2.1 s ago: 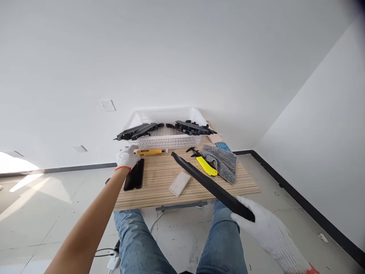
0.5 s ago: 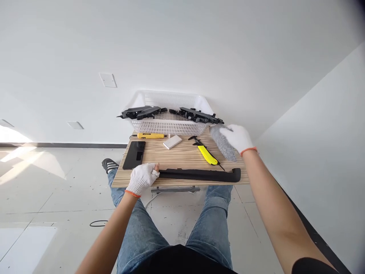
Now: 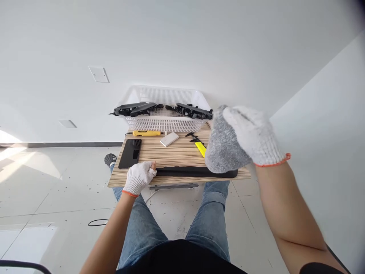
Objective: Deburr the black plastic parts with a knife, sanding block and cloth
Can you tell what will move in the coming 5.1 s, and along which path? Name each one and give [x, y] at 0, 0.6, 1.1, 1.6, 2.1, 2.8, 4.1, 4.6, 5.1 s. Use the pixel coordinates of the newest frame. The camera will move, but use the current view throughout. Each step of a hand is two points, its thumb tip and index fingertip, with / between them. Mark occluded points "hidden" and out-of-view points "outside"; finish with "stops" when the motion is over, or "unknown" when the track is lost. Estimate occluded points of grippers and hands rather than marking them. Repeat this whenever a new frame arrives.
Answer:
grey cloth: [225, 145] [177, 178] [166, 183] [155, 186] [202, 179] [178, 179] [190, 178] [197, 177] [151, 182]
left hand: [155, 162]/[150, 175] [155, 163]/[151, 174] [154, 162]/[149, 175] [152, 165]/[147, 178] [155, 168]/[144, 182] stops
right hand: [225, 109]/[218, 120] [176, 153]/[178, 145] [168, 169]/[167, 167] [154, 171]/[155, 169] [205, 173]/[203, 170] [181, 172]/[179, 168] [196, 175]/[193, 171] [203, 174]/[201, 169] [151, 177]/[149, 172]

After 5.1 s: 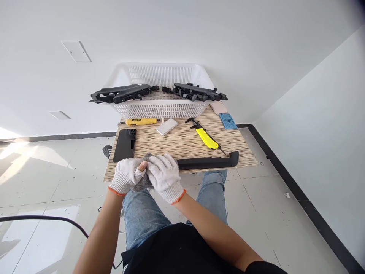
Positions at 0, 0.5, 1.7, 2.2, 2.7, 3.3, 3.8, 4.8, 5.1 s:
long black plastic trim piece: [185, 164] [184, 164] [183, 162] [184, 160] [183, 160] [184, 162] [184, 164] [186, 168] [186, 171]
grey cloth: [148, 175] [212, 168] [206, 167] [162, 171] [186, 168] [157, 169] [203, 165] [227, 163] [225, 172]
right hand: [148, 170]/[146, 165] [220, 162]/[218, 157] [212, 165]/[212, 158] [165, 178]/[163, 167] [191, 172]/[194, 161] [148, 175]/[146, 169] [209, 162]/[206, 157] [236, 148]/[234, 156] [241, 152]/[240, 165]

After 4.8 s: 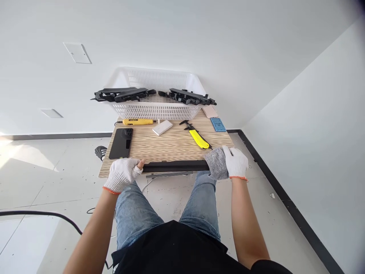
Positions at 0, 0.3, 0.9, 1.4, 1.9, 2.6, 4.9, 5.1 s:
long black plastic trim piece: [180, 166] [179, 169] [180, 168] [179, 170] [179, 169] [181, 162] [185, 161] [186, 160]
grey cloth: [217, 163] [215, 170] [214, 169] [214, 170] [213, 170] [186, 165] [158, 173] [168, 168]
left hand: [144, 159]/[135, 173] [144, 160]/[135, 173] [143, 159]/[136, 170] [144, 159]/[137, 171] [142, 159]/[136, 171] [144, 157]/[139, 169] [140, 156]/[149, 158] [137, 154]/[148, 160]
right hand: [225, 149]/[223, 156] [229, 152]/[228, 164] [237, 157]/[227, 162] [236, 159]/[225, 162] [234, 157]/[225, 164] [191, 156]/[190, 154] [141, 164]/[151, 160] [150, 165]/[158, 160]

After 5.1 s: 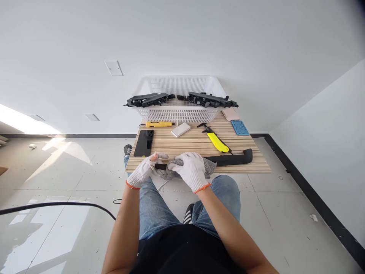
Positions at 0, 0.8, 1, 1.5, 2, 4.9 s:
long black plastic trim piece: [204, 161] [195, 165] [192, 165] [187, 165] [186, 165] [200, 170]
grey cloth: [185, 168] [200, 167] [187, 168] [185, 168] [214, 171] [243, 175]
left hand: [158, 153]/[167, 159] [146, 149]/[150, 160] [144, 147]/[146, 160] [137, 147]/[137, 158] [136, 146]/[136, 159] [148, 146]/[151, 154]
right hand: [169, 164]/[176, 160] [183, 165]/[187, 159] [171, 164]/[176, 158] [170, 164]/[173, 157] [212, 164]/[211, 156] [266, 166]/[257, 168]

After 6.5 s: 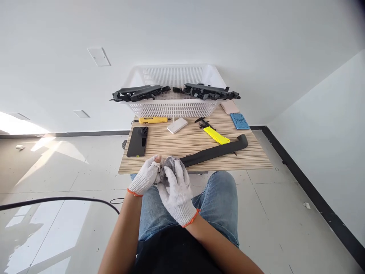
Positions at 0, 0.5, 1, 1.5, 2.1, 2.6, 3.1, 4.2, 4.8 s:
grey cloth: [170, 169] [196, 172] [178, 170] [178, 170] [177, 170] [177, 169] [176, 170] [177, 168] [185, 169]
left hand: [164, 156]/[159, 167] [167, 161]/[159, 169] [140, 144]/[141, 141] [146, 138]/[139, 133] [133, 144]/[123, 135] [133, 137]/[129, 137] [130, 148]/[127, 142] [126, 148]/[124, 143] [157, 161]/[161, 159]
right hand: [164, 182]/[165, 168] [205, 162]/[201, 152] [183, 157]/[181, 153] [183, 157]/[181, 152] [184, 157]/[182, 152] [183, 157]/[181, 153] [183, 157]/[181, 153] [184, 158]/[182, 154] [188, 160]/[186, 154]

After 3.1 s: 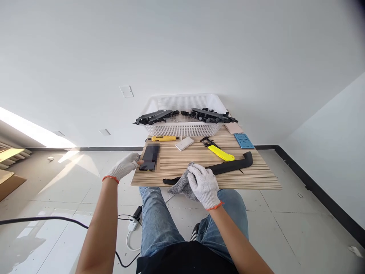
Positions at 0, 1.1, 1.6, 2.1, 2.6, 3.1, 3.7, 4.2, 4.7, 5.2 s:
grey cloth: [184, 184] [184, 182] [192, 184] [173, 190] [167, 187] [167, 186] [174, 187] [176, 178] [183, 178] [181, 181]
left hand: [144, 161]/[142, 156] [141, 161]/[140, 157] [166, 175]/[170, 173] [163, 175]/[166, 174] [157, 151]/[148, 151] [157, 153]/[150, 151] unknown
right hand: [191, 172]/[189, 168] [192, 173]/[190, 169] [196, 175]/[194, 169] [168, 176]/[169, 177] [166, 176]/[169, 176] [166, 176]/[168, 176] [169, 172]/[168, 171] [187, 165]/[185, 159] [208, 169]/[209, 163] [199, 179]/[207, 174]

